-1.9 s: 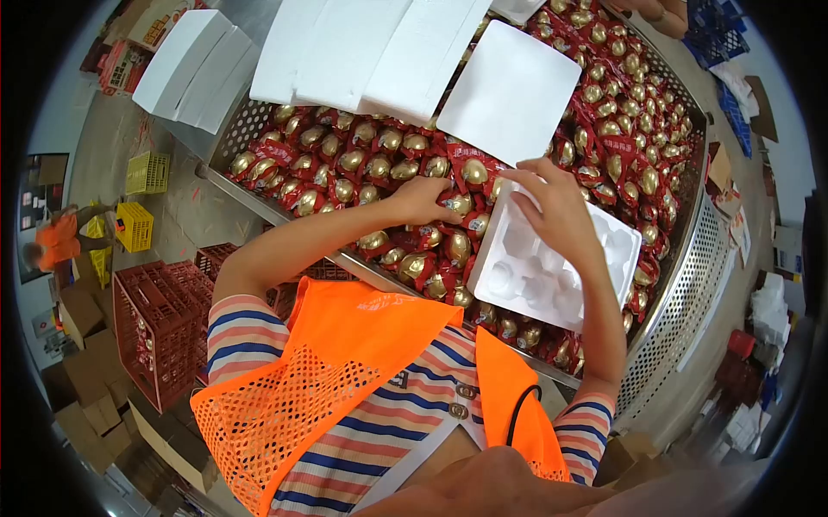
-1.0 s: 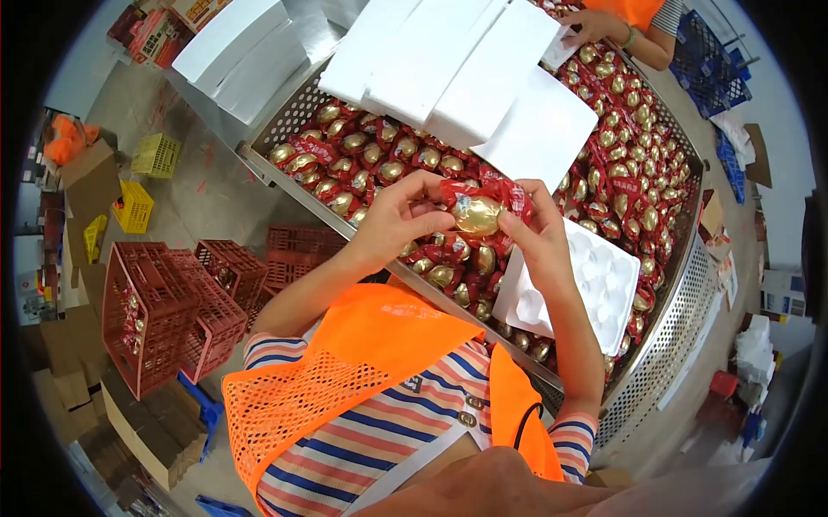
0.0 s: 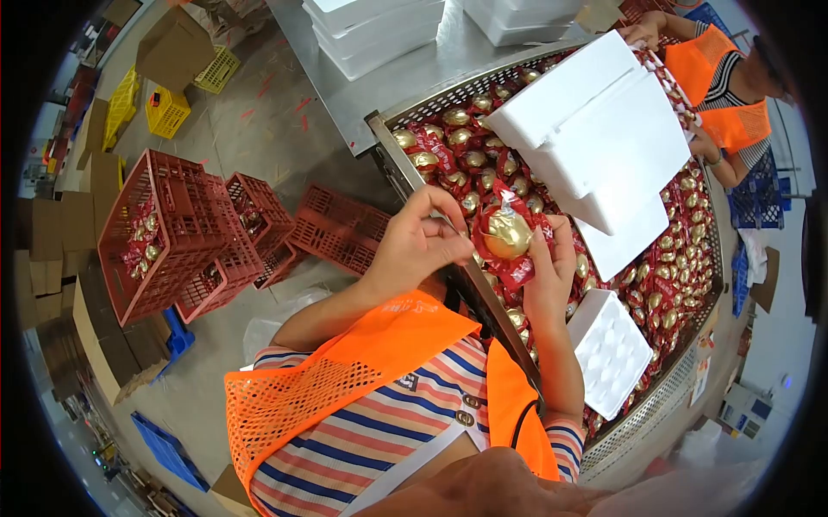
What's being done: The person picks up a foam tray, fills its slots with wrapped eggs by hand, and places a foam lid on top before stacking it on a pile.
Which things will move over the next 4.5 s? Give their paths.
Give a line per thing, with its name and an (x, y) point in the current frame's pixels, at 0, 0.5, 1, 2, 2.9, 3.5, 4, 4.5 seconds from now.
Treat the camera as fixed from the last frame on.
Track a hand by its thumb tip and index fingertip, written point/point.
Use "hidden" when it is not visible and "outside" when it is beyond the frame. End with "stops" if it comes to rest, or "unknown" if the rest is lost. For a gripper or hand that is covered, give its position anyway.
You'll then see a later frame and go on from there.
gold egg in red wrapper: (506, 234) (509, 246) (536, 261) (409, 233) (310, 202) (244, 210) (255, 222) hidden
left hand: (466, 236)/(457, 222) (481, 242)/(473, 236) (503, 245)/(500, 240) (379, 219)/(373, 222) (290, 202)/(290, 201) (240, 215)/(244, 213) (264, 231)/(261, 229) (274, 173)/(269, 164)
right hand: (533, 229)/(533, 225) (537, 257)/(549, 249) (565, 275)/(575, 279) (440, 215)/(445, 214) (314, 196)/(303, 177) (371, 171)/(354, 144) (375, 183)/(370, 157) (371, 194)/(367, 168)

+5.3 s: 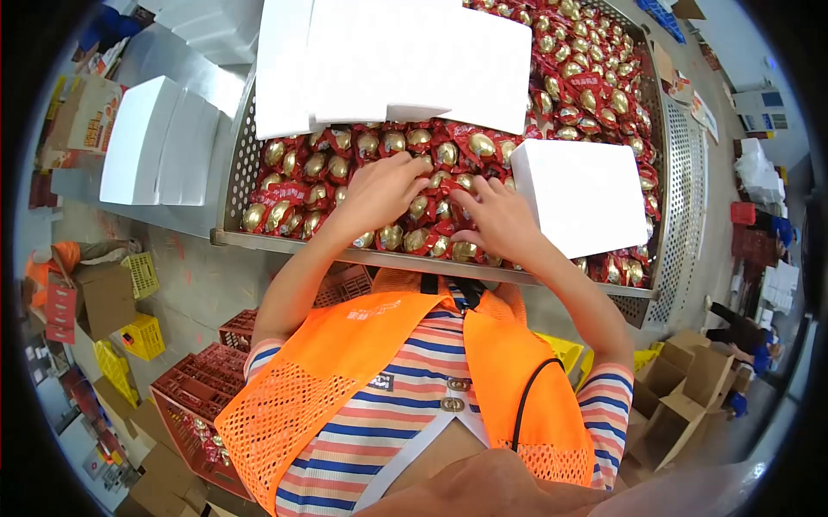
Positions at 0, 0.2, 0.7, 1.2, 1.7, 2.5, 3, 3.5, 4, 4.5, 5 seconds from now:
gold egg in red wrapper: hidden (457, 203) (489, 187) (550, 197) (609, 248) (582, 166) stops
gold egg in red wrapper: hidden hidden hidden hidden hidden (460, 197) (522, 187) (471, 181) (551, 166) (568, 173) (568, 170)
gold egg in red wrapper: hidden hidden hidden hidden hidden hidden hidden (491, 139) (543, 89) (624, 151) (632, 168)
left hand: (424, 182)/(424, 170) (442, 170)/(441, 156) (478, 184)/(469, 151) (512, 201)/(520, 187) (578, 234)/(582, 223) (461, 218)/(457, 175) (503, 209)/(499, 159) (466, 188)/(455, 170) (544, 172)/(532, 147) (563, 172)/(555, 160) (559, 176)/(559, 155)
right hand: (461, 230)/(462, 195) (460, 214)/(463, 181) (502, 185)/(484, 162) (561, 219)/(565, 176) (606, 260)/(623, 256) (585, 174)/(584, 156) (585, 175)/(582, 164) (499, 157)/(490, 146) (546, 85)/(530, 75) (635, 150)/(627, 135) (636, 176)/(637, 155)

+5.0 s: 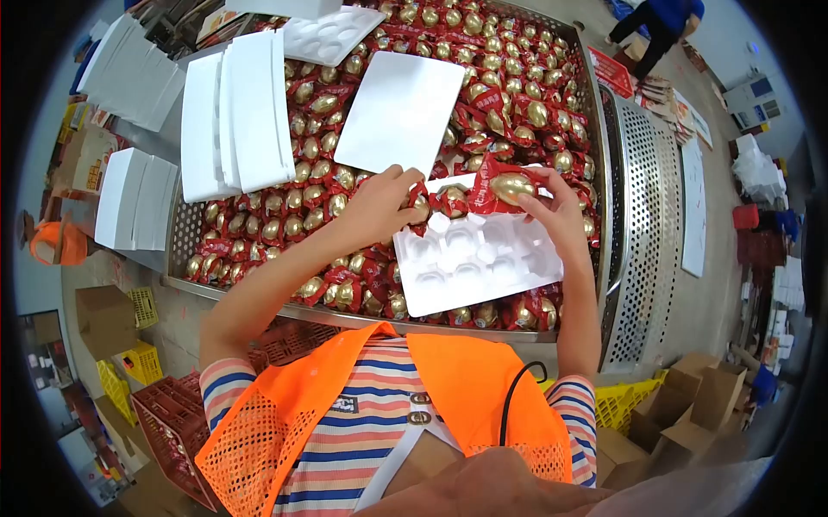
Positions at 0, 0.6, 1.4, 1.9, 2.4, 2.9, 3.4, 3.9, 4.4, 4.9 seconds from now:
gold egg in red wrapper: (511, 189) (495, 194) (481, 193) stops
gold egg in red wrapper: hidden hidden hidden (385, 232) (325, 226) (338, 228) (382, 239) (393, 240) (411, 243) (411, 246)
gold egg in red wrapper: hidden hidden hidden hidden (352, 175) (438, 181) (460, 234) (447, 236) stops
left hand: (412, 215)/(412, 193) (413, 213)/(420, 191) (392, 209)/(394, 184) (395, 249)/(377, 225) (323, 245)/(325, 213) (319, 238)/(328, 205) (383, 242)/(381, 220) (395, 255)/(394, 229) (418, 252)/(401, 229) (407, 261)/(407, 237)
right hand: (519, 197)/(525, 171) (500, 198)/(499, 174) (484, 201)/(479, 175) (373, 211)/(381, 183) (352, 189)/(353, 166) (455, 177)/(421, 161) (459, 248)/(465, 220) (447, 245)/(457, 227) (464, 236)/(463, 212) (545, 208)/(549, 189)

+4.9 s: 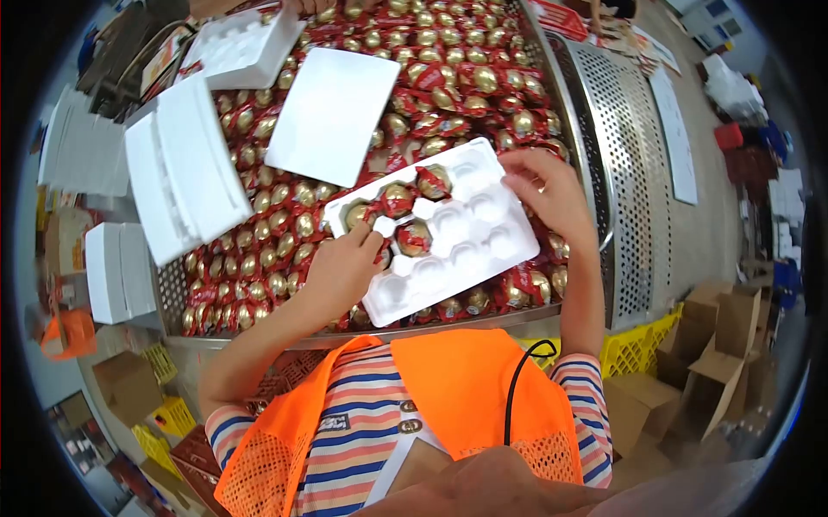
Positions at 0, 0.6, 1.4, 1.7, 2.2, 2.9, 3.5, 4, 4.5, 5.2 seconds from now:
gold egg in red wrapper: hidden hidden (427, 84) (412, 138) (405, 214) (441, 207) (462, 223) (466, 217) (461, 224) (456, 224)
gold egg in red wrapper: hidden (541, 157) (584, 136) (587, 159) (515, 244) (505, 235) (505, 242) stops
gold egg in red wrapper: hidden hidden hidden hidden hidden hidden (549, 192) (535, 188) (554, 185) (525, 192)
left hand: (377, 270)/(371, 246) (423, 206)/(414, 186) (427, 79)/(424, 74) (390, 120)/(412, 120) (389, 212)/(397, 186) (446, 221)/(442, 185) (446, 237)/(456, 211) (443, 235)/(451, 220) (447, 229)/(456, 208) (442, 227)/(450, 208)
right hand: (508, 182)/(508, 160) (539, 160)/(544, 134) (600, 129)/(589, 131) (609, 136)/(584, 129) (521, 253)/(522, 236) (503, 249)/(507, 234) (560, 204)/(562, 184) (541, 199)/(534, 169) (568, 191)/(562, 172) (542, 202)/(535, 177)

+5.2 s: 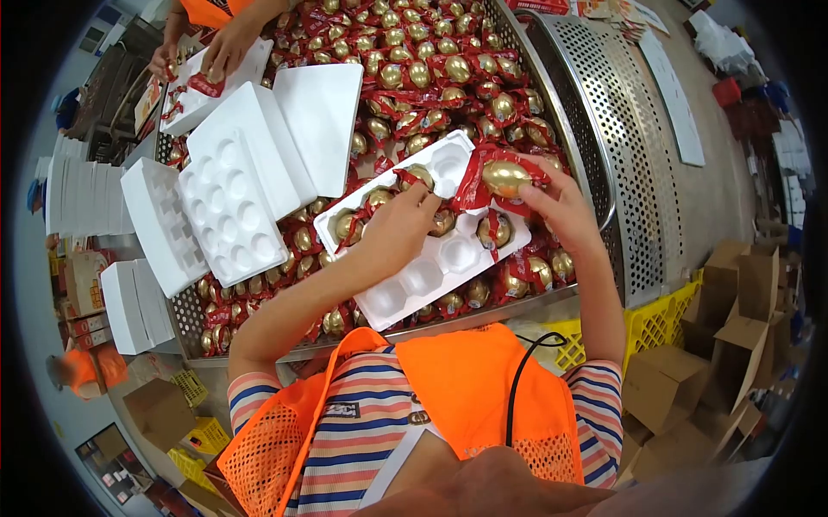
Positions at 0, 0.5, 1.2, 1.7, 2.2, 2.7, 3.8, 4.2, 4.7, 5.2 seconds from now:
gold egg in red wrapper: (440, 221) (420, 225) (358, 207) (338, 196) (335, 193) (328, 209) (315, 472) (290, 515) hidden hidden
gold egg in red wrapper: (506, 178) (492, 179) (490, 187) (471, 201) stops
left hand: (427, 226)/(432, 205) (405, 212)/(401, 208) (349, 206)/(347, 188) (344, 205)/(329, 177) (342, 202)/(328, 177) (320, 208)/(321, 184) (315, 480)/(312, 476) outside (212, 514)/(213, 513) (229, 250)/(223, 222)
right hand: (520, 187)/(513, 161) (504, 182)/(500, 165) (497, 195)/(490, 165) (468, 210)/(465, 187) (484, 206)/(467, 185) (472, 212)/(457, 188) (463, 130)/(461, 117) (465, 135)/(462, 122) (487, 147)/(482, 135) (482, 193)/(501, 189)

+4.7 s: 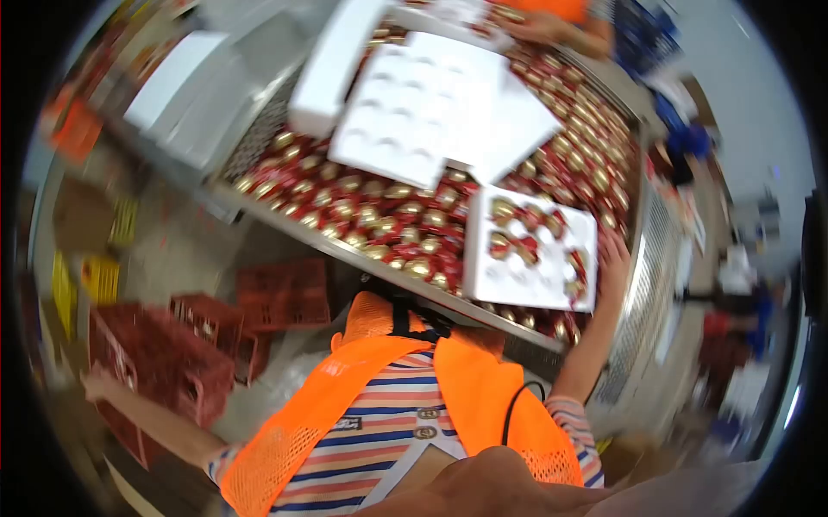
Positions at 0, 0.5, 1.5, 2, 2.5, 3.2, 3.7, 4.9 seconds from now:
gold egg in red wrapper: hidden hidden (586, 171) (564, 179) (524, 187) (526, 189) (529, 191) (565, 225)
gold egg in red wrapper: hidden hidden (626, 221) (642, 227) (602, 237) (578, 227) (585, 225) (590, 230)
left hand: (72, 357)/(71, 356) (513, 149)/(527, 132) (589, 161)/(584, 170) (559, 158)/(562, 172) (519, 180)/(519, 176) (522, 184)/(521, 177) (525, 186)/(524, 178) (568, 229)/(566, 213)
right hand: (609, 238)/(606, 229) (587, 261)/(591, 267) (622, 223)/(629, 212) (656, 234)/(642, 219) (607, 244)/(610, 230) (580, 226)/(580, 220) (580, 232)/(587, 212) (602, 230)/(607, 212)

